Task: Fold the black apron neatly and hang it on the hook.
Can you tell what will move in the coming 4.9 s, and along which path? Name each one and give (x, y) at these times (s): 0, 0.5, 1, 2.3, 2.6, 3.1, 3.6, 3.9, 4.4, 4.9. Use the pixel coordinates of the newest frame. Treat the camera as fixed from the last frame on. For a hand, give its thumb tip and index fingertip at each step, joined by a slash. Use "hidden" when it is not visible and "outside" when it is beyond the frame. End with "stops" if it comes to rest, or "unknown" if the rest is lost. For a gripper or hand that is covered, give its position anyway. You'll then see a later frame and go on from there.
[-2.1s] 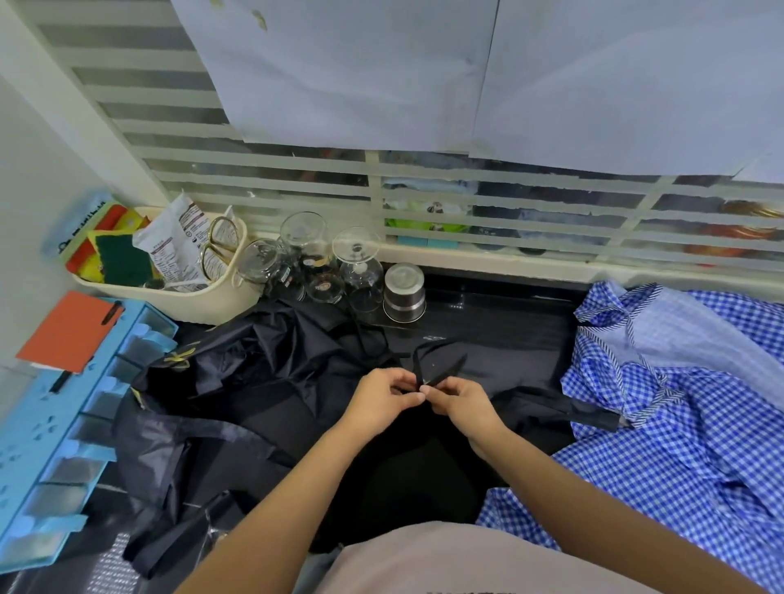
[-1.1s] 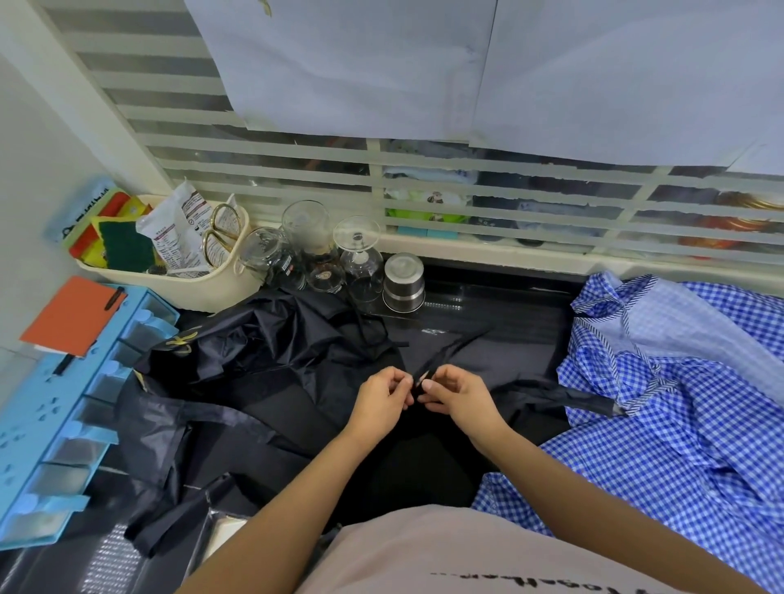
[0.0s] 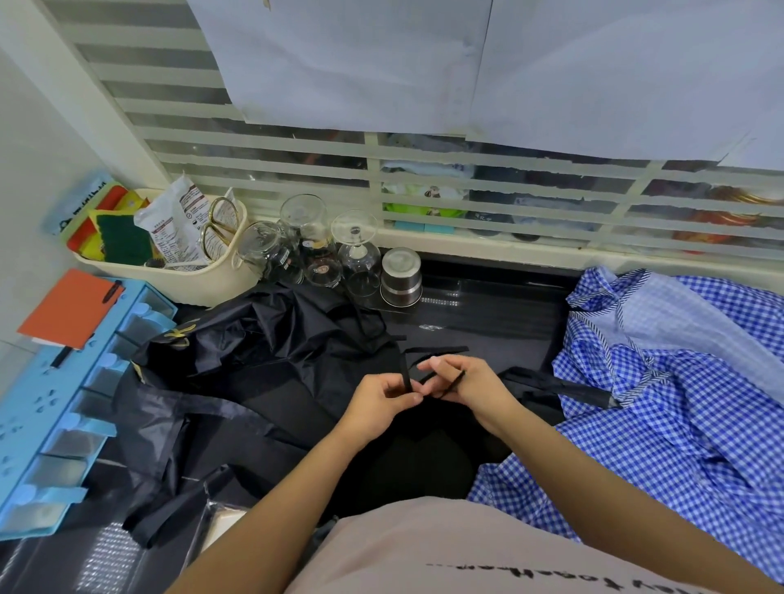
black apron bundle with neck strap: (426, 404) (437, 415) (438, 411) (442, 418) (442, 413) (450, 395) (444, 385) (444, 385) (442, 387) (441, 396)
left hand: (419, 400)/(425, 392) (426, 411)/(428, 408) (422, 392)/(408, 395) (433, 404)/(419, 403) (431, 421)/(423, 411) (426, 390)/(428, 372) (427, 387)/(419, 383) (427, 386)/(416, 386) (424, 390)/(414, 389) (430, 381)/(424, 380)
right hand: (431, 361)/(418, 367) (430, 414)/(419, 396) (419, 381)/(425, 397) (426, 391)/(427, 398) (443, 379)/(444, 389) (471, 364)/(472, 375) (446, 401)/(456, 375) (444, 406)/(462, 378) (442, 397)/(441, 375) (461, 395)/(444, 378)

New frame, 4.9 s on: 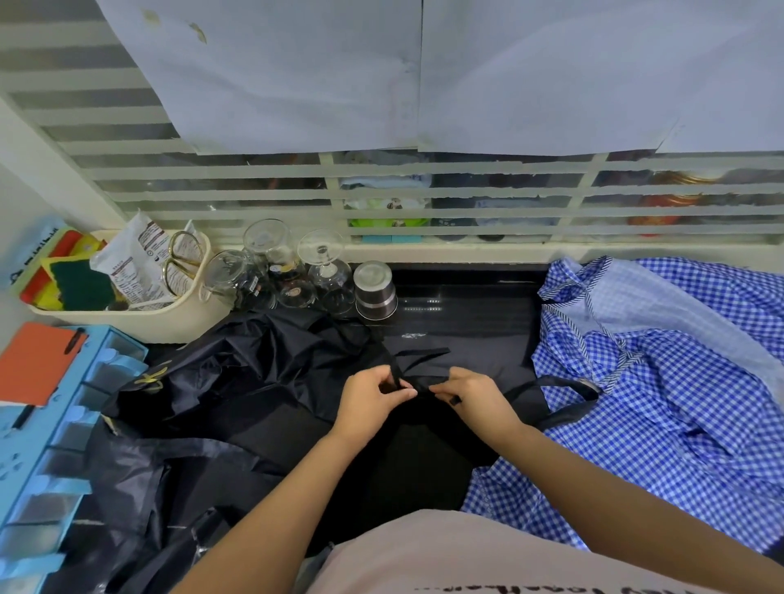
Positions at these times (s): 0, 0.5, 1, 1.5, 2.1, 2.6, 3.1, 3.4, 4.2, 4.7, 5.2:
black apron bundle with neck strap: (426, 404) (447, 422) (450, 423) (452, 430) (449, 427) (452, 429) (453, 430) (453, 432) (445, 430) (441, 432) (440, 434)
left hand: (414, 391)/(407, 391) (423, 391)/(430, 392) (428, 393)/(426, 405) (426, 404)/(431, 397) (423, 404)/(420, 394) (427, 395)/(427, 387) (425, 389)/(421, 383) (422, 397)/(416, 391) (411, 402)/(412, 397) (397, 423)/(395, 421) (396, 427)/(394, 427)
right hand: (446, 401)/(427, 386) (432, 392)/(438, 390) (415, 378)/(432, 377) (424, 409)/(432, 418) (423, 400)/(426, 395) (429, 393)/(430, 394) (431, 386)/(434, 400) (430, 400)/(422, 398) (438, 405)/(443, 406) (439, 399)/(444, 403) (439, 388)/(442, 391)

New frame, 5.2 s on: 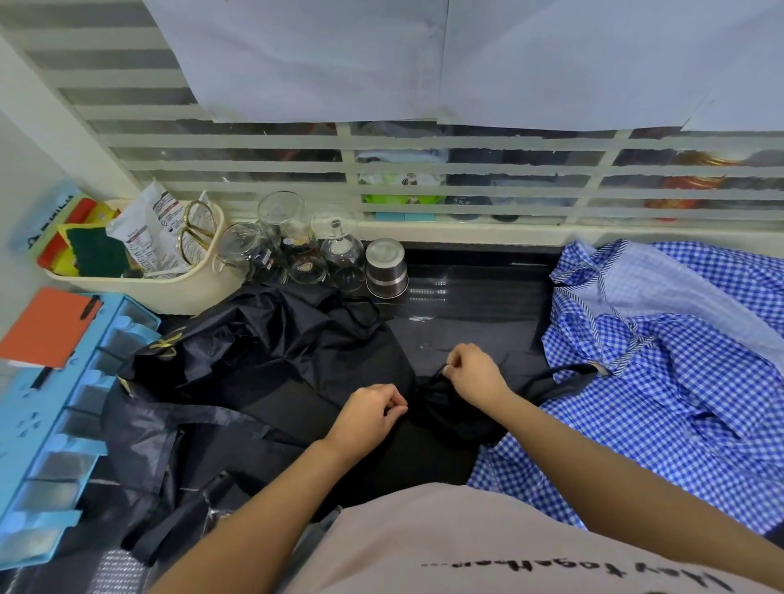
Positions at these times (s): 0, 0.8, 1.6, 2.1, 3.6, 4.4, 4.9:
black apron bundle with neck strap: (448, 410) (446, 407) (454, 343) (599, 261) outside hidden hidden
left hand: (406, 402)/(403, 402) (407, 419)/(413, 366) (469, 334)/(465, 319) (594, 255)/(597, 240) outside unknown
right hand: (449, 366)/(451, 369) (488, 403)/(492, 379) (617, 227)/(612, 226) outside unknown

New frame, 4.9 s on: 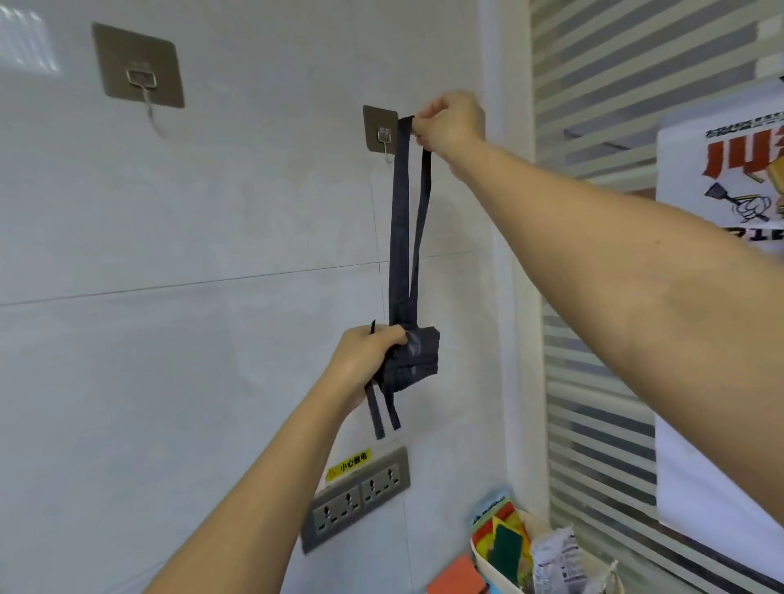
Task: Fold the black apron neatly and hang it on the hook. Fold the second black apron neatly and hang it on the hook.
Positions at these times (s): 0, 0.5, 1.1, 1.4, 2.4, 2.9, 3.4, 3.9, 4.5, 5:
black apron bundle with neck strap: (410, 358) (406, 337) (403, 372) (409, 367) hidden hidden hidden hidden hidden hidden
left hand: (405, 339)/(400, 347) (405, 324)/(400, 319) (412, 371)/(402, 373) (416, 432)/(397, 447) outside outside outside outside outside unknown
right hand: (410, 127)/(419, 122) (398, 138)/(394, 140) (402, 219)/(405, 204) (414, 264)/(421, 253) outside outside outside unknown

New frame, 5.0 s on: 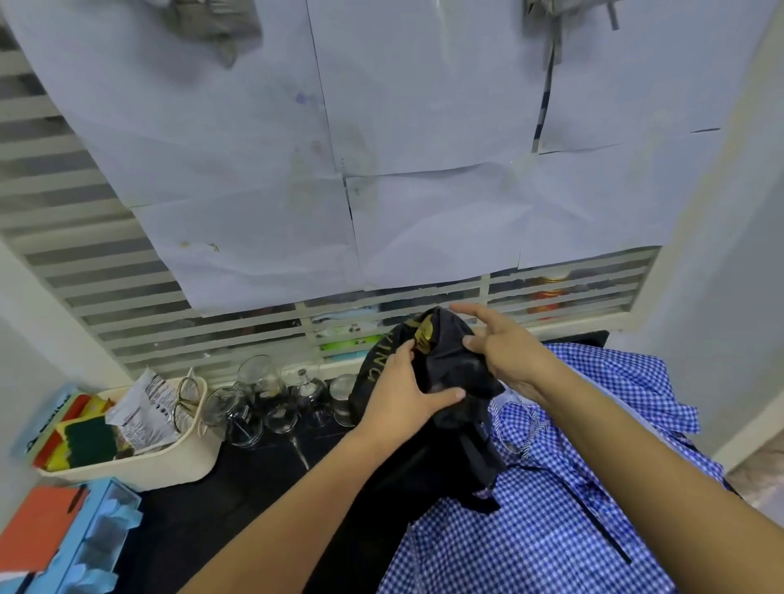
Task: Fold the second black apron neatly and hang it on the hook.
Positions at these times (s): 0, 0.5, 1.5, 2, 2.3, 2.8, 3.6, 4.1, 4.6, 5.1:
black apron with yellow print: (439, 423) (437, 427) (478, 478) (440, 456) (506, 492) (505, 529) (483, 510) (456, 444) (461, 467) (423, 471)
left hand: (466, 392)/(414, 335) (386, 359)/(378, 373) (310, 383)/(319, 391) (333, 389)/(335, 381) (336, 430)/(339, 415) (442, 373)/(445, 364) (385, 422)/(386, 423) (347, 321)/(328, 284) (418, 561)/(383, 477) (367, 526)/(344, 453)
right hand: (464, 341)/(443, 309) (532, 328)/(510, 317) (539, 375)/(508, 350) (598, 422)/(574, 403) (596, 299)/(608, 297) (482, 306)/(482, 318) (529, 444)/(515, 449) (548, 385)/(567, 399) (596, 443)/(599, 431) (545, 454)/(576, 466)

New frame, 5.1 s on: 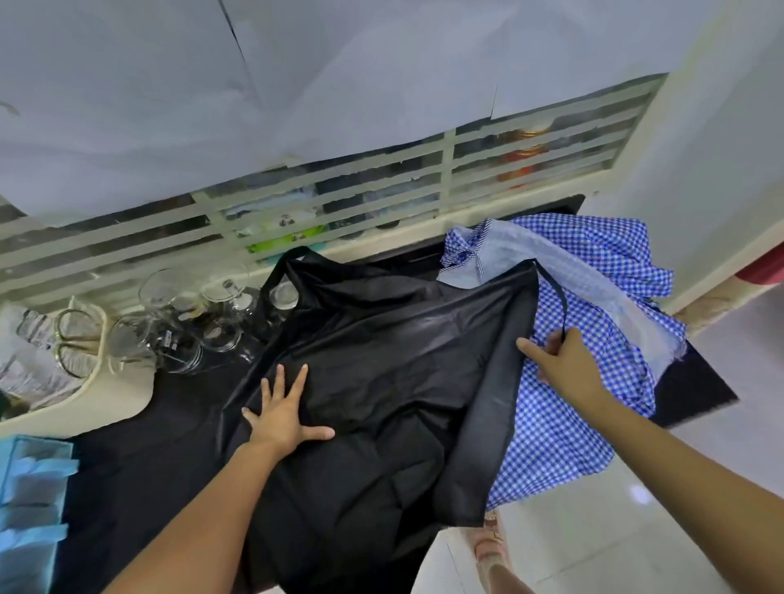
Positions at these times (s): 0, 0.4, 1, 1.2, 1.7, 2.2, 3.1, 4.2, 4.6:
black apron with yellow print: (386, 398) (376, 406) (364, 411) (362, 418) (373, 396) (386, 403) (351, 384) (394, 482) (390, 465)
left hand: (335, 432)/(300, 365) (337, 437)/(329, 434) (355, 518)/(312, 443) (320, 515)/(294, 427) (257, 450)/(251, 431) (380, 523)/(317, 454) (313, 451)/(315, 401) (243, 469)/(262, 442) (194, 482)/(213, 460)
right hand: (519, 341)/(550, 348) (493, 392)/(524, 418) (472, 425)/(483, 419) (520, 428)/(506, 429) (555, 358)/(575, 322) (459, 483)/(439, 453) (415, 383)/(416, 384) (543, 404)/(506, 374) (519, 333)/(507, 315)

